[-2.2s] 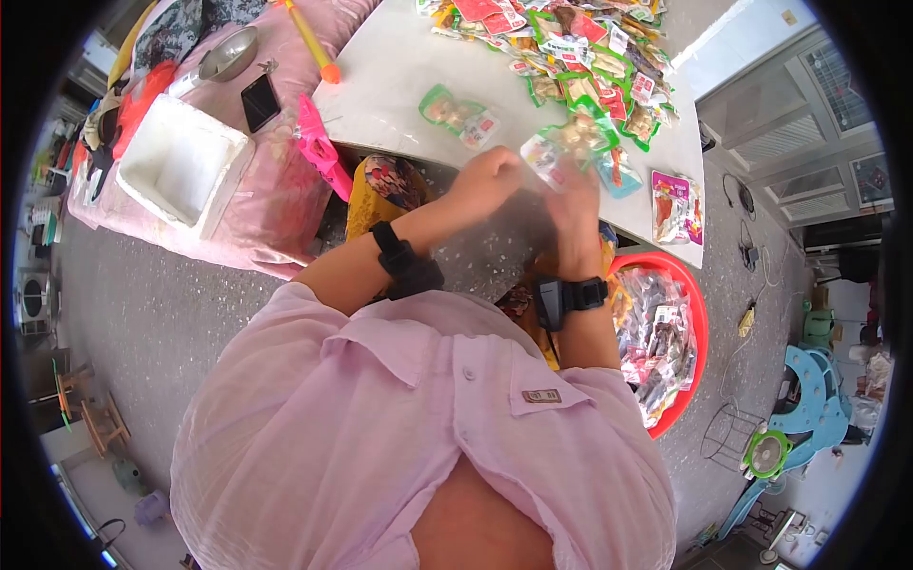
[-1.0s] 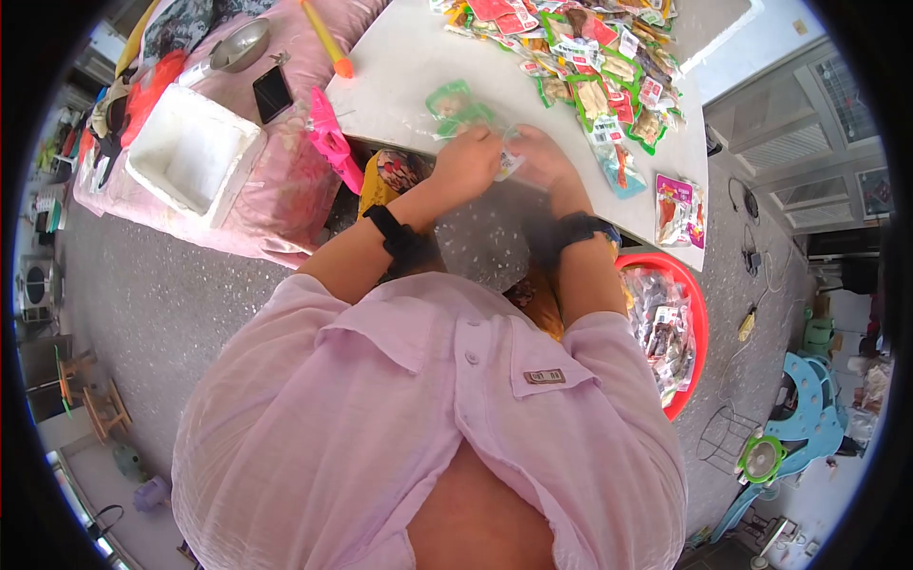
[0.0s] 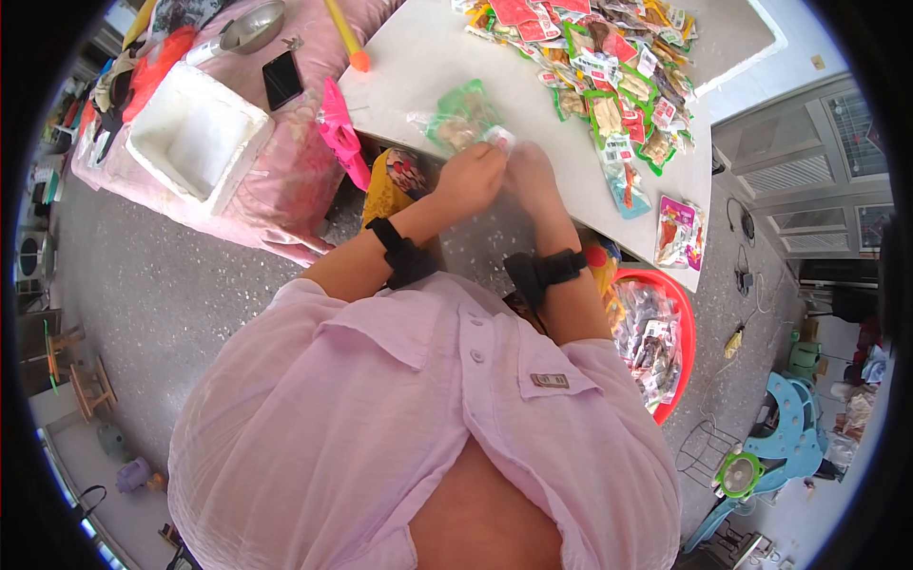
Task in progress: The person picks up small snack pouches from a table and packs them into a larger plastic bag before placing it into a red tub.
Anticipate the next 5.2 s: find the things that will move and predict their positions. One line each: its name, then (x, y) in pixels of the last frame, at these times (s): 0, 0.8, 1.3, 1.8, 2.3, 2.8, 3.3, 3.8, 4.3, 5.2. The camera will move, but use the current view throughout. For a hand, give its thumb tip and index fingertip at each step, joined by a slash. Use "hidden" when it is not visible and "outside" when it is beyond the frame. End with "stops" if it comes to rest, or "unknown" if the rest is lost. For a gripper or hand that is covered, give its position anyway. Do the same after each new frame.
green pouch of brown snacks: (466, 134) (450, 112) (450, 112) (450, 112) (450, 112) (450, 124) (452, 124) (440, 124) stops
green pouch of brown snacks: (569, 101) (569, 101) (575, 97) (587, 169) (548, 228) (547, 196) (535, 153) (480, 124) (468, 114) (468, 113)
left hand: (501, 169)/(498, 165) (567, 128)/(566, 116) (566, 108)/(571, 103) (543, 158)/(546, 153) (515, 185)/(525, 163) (494, 162)/(491, 159) (501, 157)/(503, 149) (498, 169)/(495, 162) (494, 176)/(494, 171) (476, 185)/(487, 169)
right hand: (506, 157)/(501, 152) (575, 166)/(577, 160) (573, 168)/(577, 160) (631, 168)/(592, 156) (586, 224)/(576, 211) (579, 198)/(570, 187) (560, 165)/(561, 150) (512, 156)/(506, 150) (495, 145)/(485, 141) (564, 155)/(561, 152)

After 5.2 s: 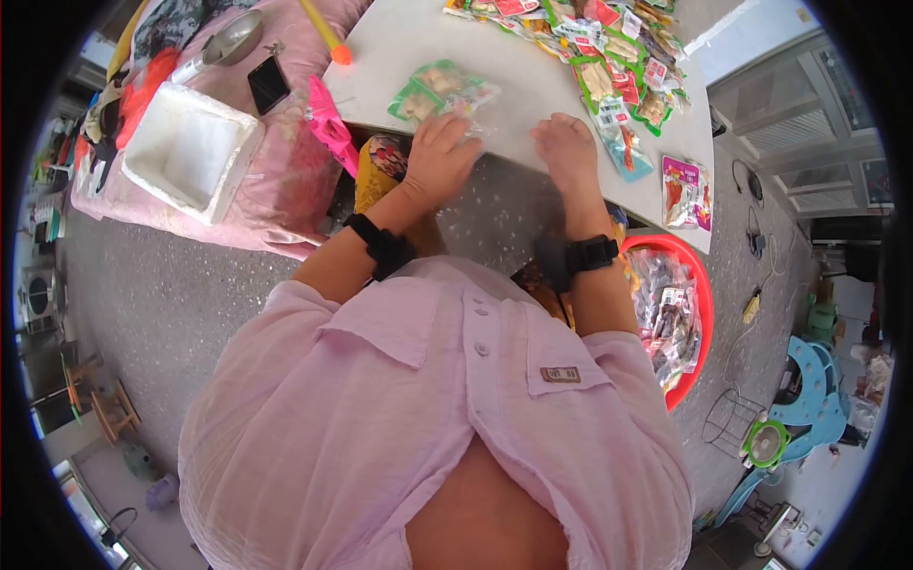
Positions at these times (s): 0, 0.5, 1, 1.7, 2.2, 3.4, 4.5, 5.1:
clear plastic zip bag: (445, 98) (463, 131) (560, 233) (698, 339) (660, 342) hidden hidden hidden
green pouch of brown snacks: (419, 105) (425, 146) hidden hidden hidden hidden hidden hidden
green pouch of brown snacks: (451, 88) (471, 156) (547, 244) (686, 336) (652, 332) hidden hidden hidden
left hand: (468, 159)/(477, 141) (450, 75)/(461, 75) (528, 174)/(541, 171) (456, 197)/(457, 199) (450, 197)/(449, 200) (428, 180)/(431, 179) (203, 147)/(204, 149) (432, 116)/(430, 123)
right hand: (554, 120)/(551, 117) (560, 105)/(568, 83) (566, 217)/(573, 205) (702, 337)/(697, 340) (659, 373)/(663, 380) (646, 240)/(651, 239) (621, 222)/(627, 219) (525, 159)/(526, 150)

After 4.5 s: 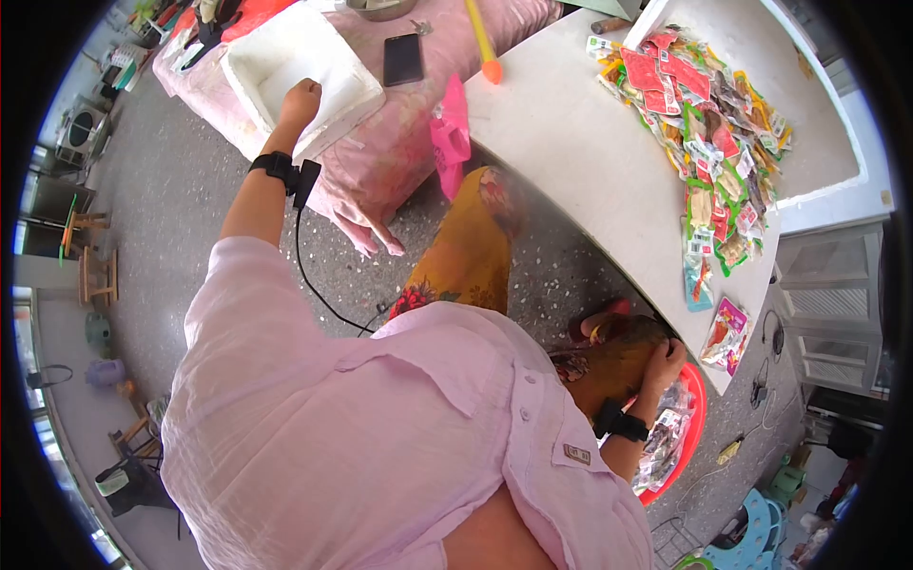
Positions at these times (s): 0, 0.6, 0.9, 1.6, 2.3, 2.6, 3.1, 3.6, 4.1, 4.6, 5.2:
clear plastic zip bag: hidden (534, 178) (554, 229) (585, 237) (580, 208) (609, 197) (594, 166) (583, 153) (581, 155) (575, 170) (603, 176)
green pouch of pale snacks: (700, 217) (700, 217) (700, 217) (700, 217) (700, 217) (700, 217) (700, 217) (699, 205) (689, 219) (648, 252) (613, 203)
left hand: (319, 86)/(317, 88) (566, 182)/(559, 186) (598, 227)/(590, 231) (610, 271)/(604, 259) (601, 244)/(610, 221) (609, 191)/(623, 181) (602, 211)/(602, 207) (607, 211)/(608, 205) (608, 208)/(608, 204) (612, 213)/(610, 210) (620, 229)/(619, 227)
right hand: (667, 342)/(672, 341) (627, 261)/(628, 252) (609, 238)/(600, 239) (622, 256)/(612, 254) (624, 232)/(613, 232) (633, 212)/(625, 210) (661, 222)/(658, 221) (691, 228)/(707, 228) (709, 246)/(709, 240) (674, 264)/(674, 255) (637, 239)/(633, 234)

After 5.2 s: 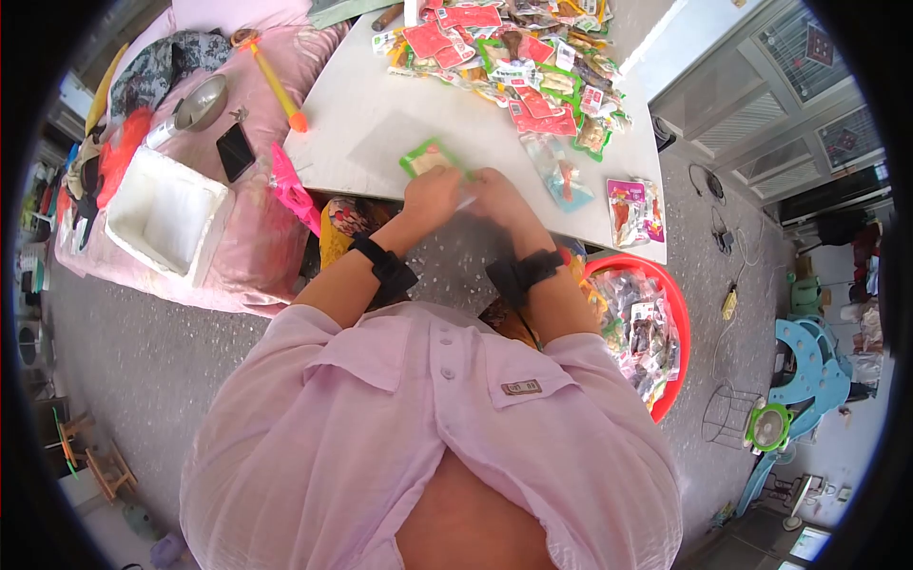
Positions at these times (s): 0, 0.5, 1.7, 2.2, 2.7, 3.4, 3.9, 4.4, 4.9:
clear plastic zip bag: (407, 154) (402, 143) (399, 136) (406, 139) (401, 145) (405, 149) (403, 150) (408, 159) (398, 149)
green pouch of pale snacks: (435, 168) (415, 144) (413, 139) (415, 142) (415, 145) (419, 146) (416, 144) (408, 140) (408, 133)
green pouch of pale snacks: (558, 83) (558, 83) (551, 79) (549, 153) (509, 198) (511, 201) (494, 180) (431, 175) (398, 163)
left hand: (453, 185)/(451, 184) (449, 179)/(446, 178) (447, 188)/(447, 181) (448, 182)/(445, 179) (474, 200)/(480, 184) (453, 188)/(444, 171) (448, 178)/(443, 176) (449, 187)/(445, 187) (447, 192)/(444, 188)
right hand: (472, 183)/(469, 181) (479, 155)/(481, 149) (532, 93)/(530, 91) (577, 164)/(578, 156) (546, 188)/(543, 175) (540, 206)/(536, 196) (516, 186)/(512, 176) (477, 184)/(476, 188) (487, 166)/(484, 167)

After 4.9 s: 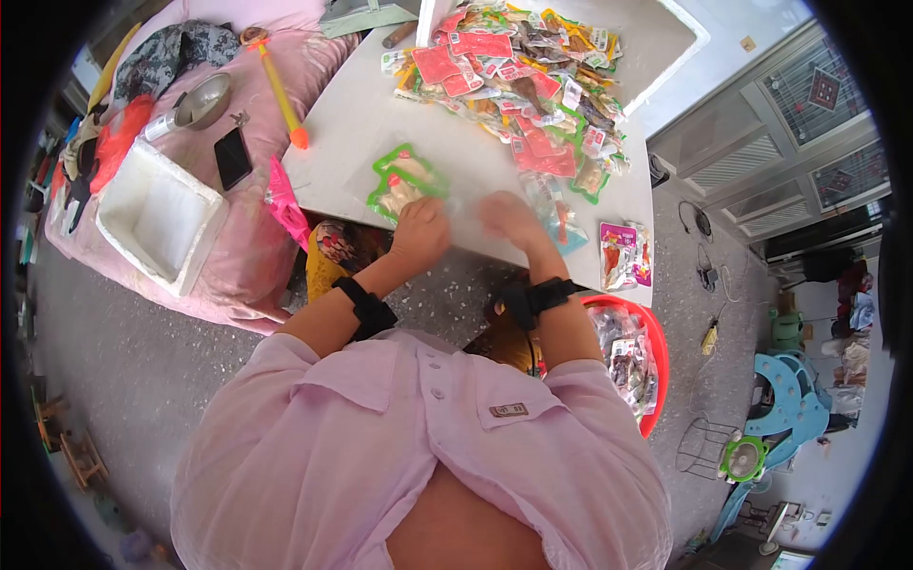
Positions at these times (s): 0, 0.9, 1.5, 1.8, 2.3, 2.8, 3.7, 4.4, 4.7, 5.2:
clear plastic zip bag: (399, 182) (403, 176) (401, 180) (404, 190) (404, 190) (409, 193) (414, 200) (410, 199) (414, 198) (437, 248)
green pouch of pale snacks: (398, 197) (398, 187) (395, 194) (403, 204) (403, 204) (401, 204) (393, 209) (389, 203) (388, 203) (401, 263)
green pouch of pale snacks: hidden (566, 110) (574, 133) (531, 171) (496, 277) (505, 242) (445, 198) (427, 193) (427, 191) (442, 274)
left hand: (444, 230)/(441, 225) (450, 228)/(453, 212) (449, 229)/(452, 210) (469, 231)/(467, 204) (467, 282)/(472, 272) (449, 233)/(442, 222) (449, 239)/(446, 237) (431, 260)/(438, 242) (426, 240)/(433, 228) (425, 198)/(434, 197)
right hand: (486, 207)/(483, 206) (558, 130)/(564, 117) (587, 145)/(586, 144) (544, 191)/(541, 189) (533, 262)/(524, 248) (535, 248)/(533, 238) (466, 226)/(465, 225) (478, 225)/(475, 220) (488, 224)/(494, 213) (512, 235)/(522, 201)

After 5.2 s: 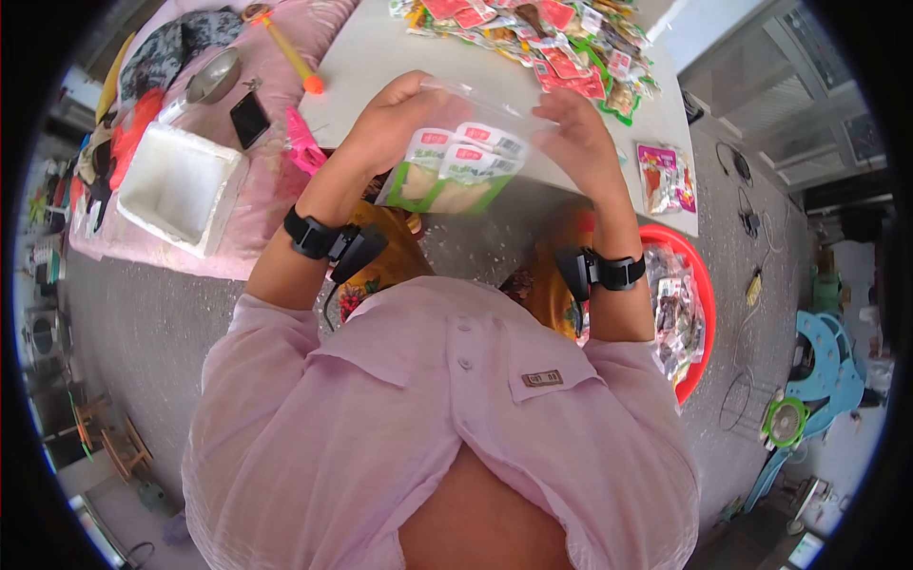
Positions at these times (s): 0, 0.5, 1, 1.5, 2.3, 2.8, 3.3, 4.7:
clear plastic zip bag: (459, 151) (509, 219) (686, 293) (636, 370) (604, 328) hidden hidden hidden
green pouch of pale snacks: (421, 168) (490, 219) hidden hidden hidden hidden hidden hidden
green pouch of pale snacks: (468, 180) (512, 237) (672, 301) (623, 371) (602, 328) hidden hidden hidden
left hand: (439, 96)/(450, 96) (494, 175)/(503, 174) (462, 223)/(461, 226) (448, 230)/(448, 233) (441, 225)/(441, 226) (279, 174)/(278, 169) (209, 200)/(203, 199) (461, 158)/(454, 162)
right hand: (539, 130)/(546, 97) (553, 221)/(557, 212) (709, 308)/(702, 307) (672, 357)/(668, 359) (636, 314)/(636, 312) (576, 224)/(581, 214) (573, 225)/(576, 218) (476, 153)/(473, 151)

